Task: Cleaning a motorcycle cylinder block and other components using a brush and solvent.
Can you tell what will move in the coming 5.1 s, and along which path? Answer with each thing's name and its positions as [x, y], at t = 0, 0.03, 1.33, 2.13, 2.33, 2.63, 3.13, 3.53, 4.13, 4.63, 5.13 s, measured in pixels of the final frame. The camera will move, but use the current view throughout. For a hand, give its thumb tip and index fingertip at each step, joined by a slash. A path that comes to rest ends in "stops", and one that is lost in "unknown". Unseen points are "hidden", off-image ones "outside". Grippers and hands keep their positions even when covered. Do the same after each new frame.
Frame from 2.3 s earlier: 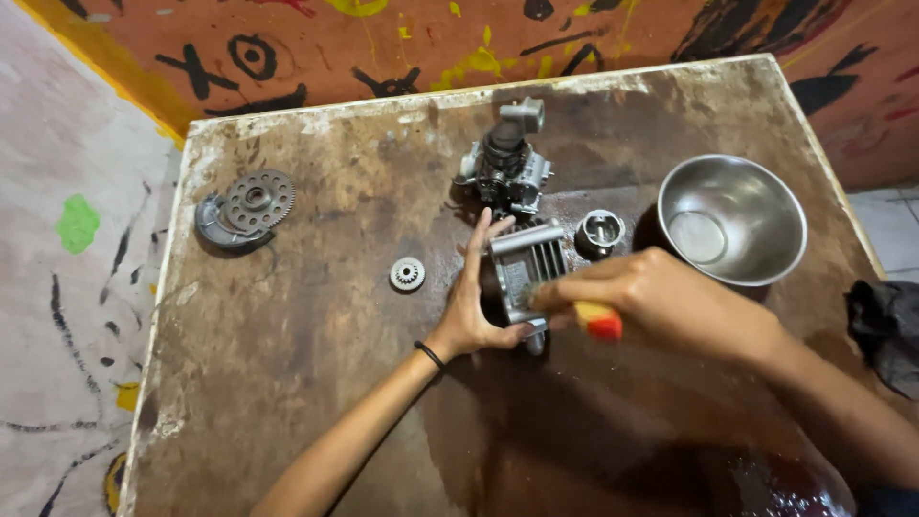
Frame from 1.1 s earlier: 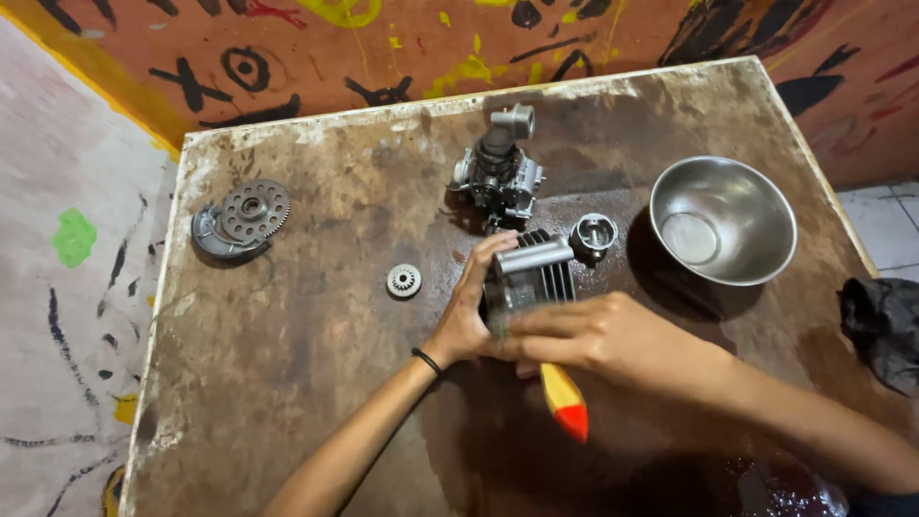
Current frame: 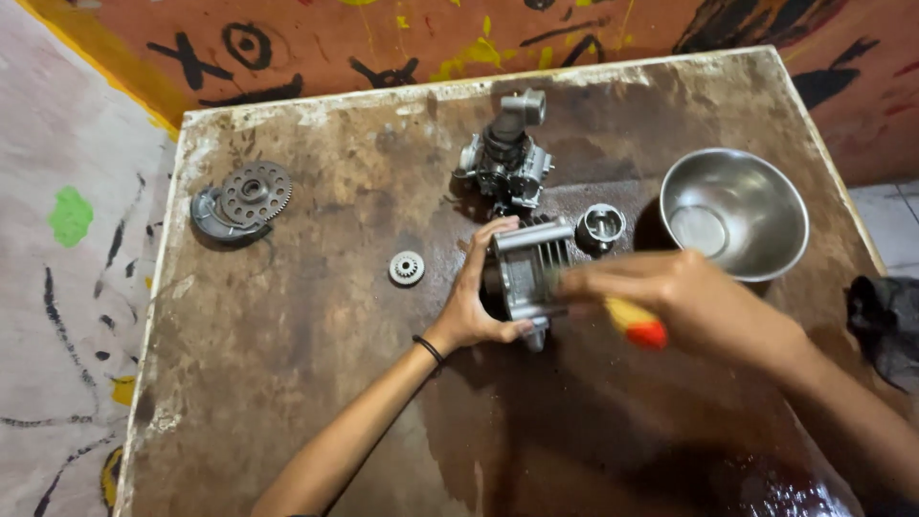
yellow brush with red-tipped handle: [606, 304] [612, 294] [745, 193] [583, 278] [575, 270] [570, 276] [570, 296] [575, 276] [525, 310] [502, 295] [525, 336]
left hand: [527, 325]/[509, 225] [526, 325]/[509, 225] [526, 320]/[501, 220] [531, 324]/[504, 225] [528, 323]/[503, 222] [529, 322]/[505, 222] [529, 322]/[505, 221] [528, 322]/[505, 223] [527, 319]/[504, 221] [531, 311]/[518, 241] [524, 318]/[504, 221]
right hand: [598, 320]/[562, 302] [598, 309]/[564, 288] [720, 204]/[717, 194] [565, 303]/[543, 281] [571, 288]/[538, 261] [576, 296]/[537, 269] [566, 308]/[538, 281] [567, 300]/[538, 272] [539, 303]/[496, 286] [522, 303]/[493, 288] [526, 330]/[502, 312]

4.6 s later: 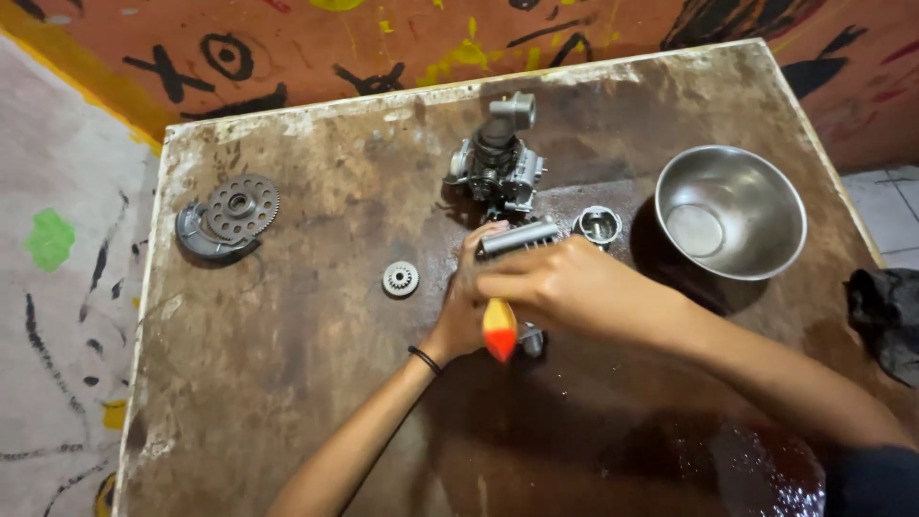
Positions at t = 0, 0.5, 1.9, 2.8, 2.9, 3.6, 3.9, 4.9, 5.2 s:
yellow brush with red-tipped handle: [495, 304] [520, 346] [550, 272] [584, 280] [586, 271] [598, 266] [598, 259] [523, 333] [484, 325]
left hand: [526, 317]/[510, 247] [519, 325]/[494, 227] stops
right hand: [516, 312]/[485, 298] [521, 340]/[496, 322] [549, 303]/[523, 280] [568, 308]/[546, 284] [567, 299]/[549, 274] [571, 286]/[553, 257] [575, 290]/[556, 265] [561, 326]/[530, 301] [522, 325]/[512, 310]

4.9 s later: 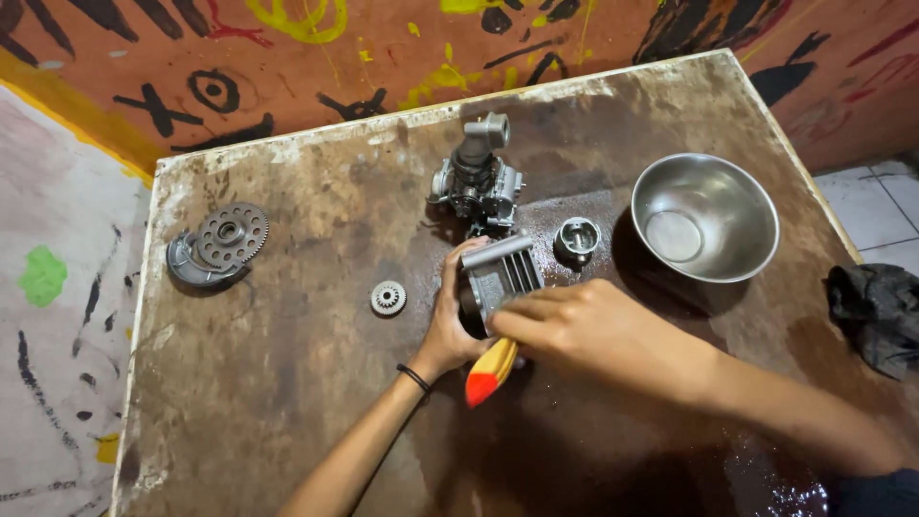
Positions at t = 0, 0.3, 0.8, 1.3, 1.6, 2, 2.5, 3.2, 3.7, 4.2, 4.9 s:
yellow brush with red-tipped handle: [503, 349] [465, 343] [479, 348] [477, 310] [474, 326] [459, 316] [468, 326] [473, 316] [475, 352] [468, 321] [467, 326]
right hand: [540, 341]/[508, 317] [502, 342]/[491, 327] [509, 340]/[497, 323] [496, 332]/[491, 310] [498, 344]/[485, 320] [496, 329]/[485, 309] [485, 337]/[484, 314] [500, 337]/[492, 320] [504, 342]/[492, 326] [494, 337]/[493, 318] [498, 327]/[483, 311]

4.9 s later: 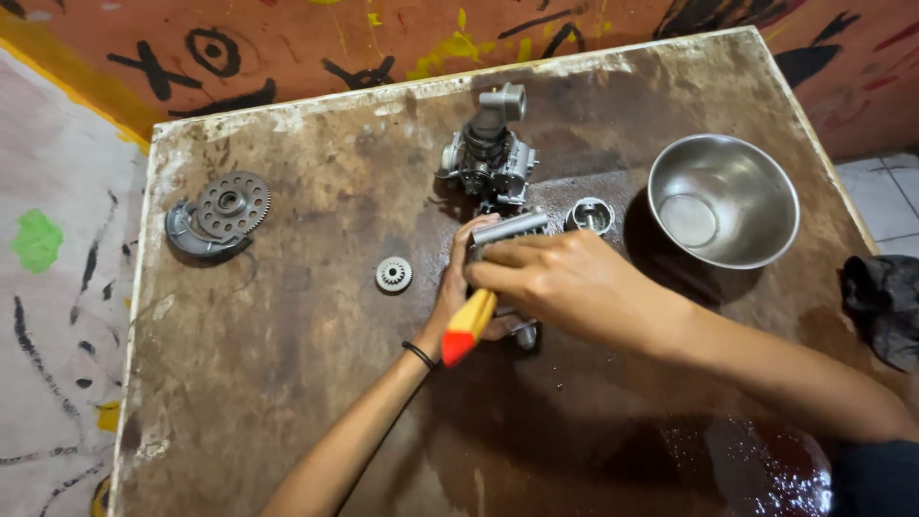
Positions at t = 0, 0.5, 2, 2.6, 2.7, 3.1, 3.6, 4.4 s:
yellow brush with red-tipped handle: [478, 303] [488, 304] [486, 326] [477, 303] [485, 335] [510, 317] [532, 295] [556, 296]
left hand: [528, 321]/[486, 218] [526, 319]/[491, 222] [520, 301]/[487, 216] [525, 321]/[488, 220] [525, 313]/[488, 217] [525, 307]/[489, 218] [521, 319]/[489, 217] [522, 321]/[490, 218]
right hand: [510, 305]/[496, 288] [515, 314]/[502, 293] [521, 318]/[502, 299] [518, 308]/[504, 294] [519, 316]/[507, 304] [533, 314]/[504, 297] [553, 300]/[510, 277] [573, 293]/[529, 274]

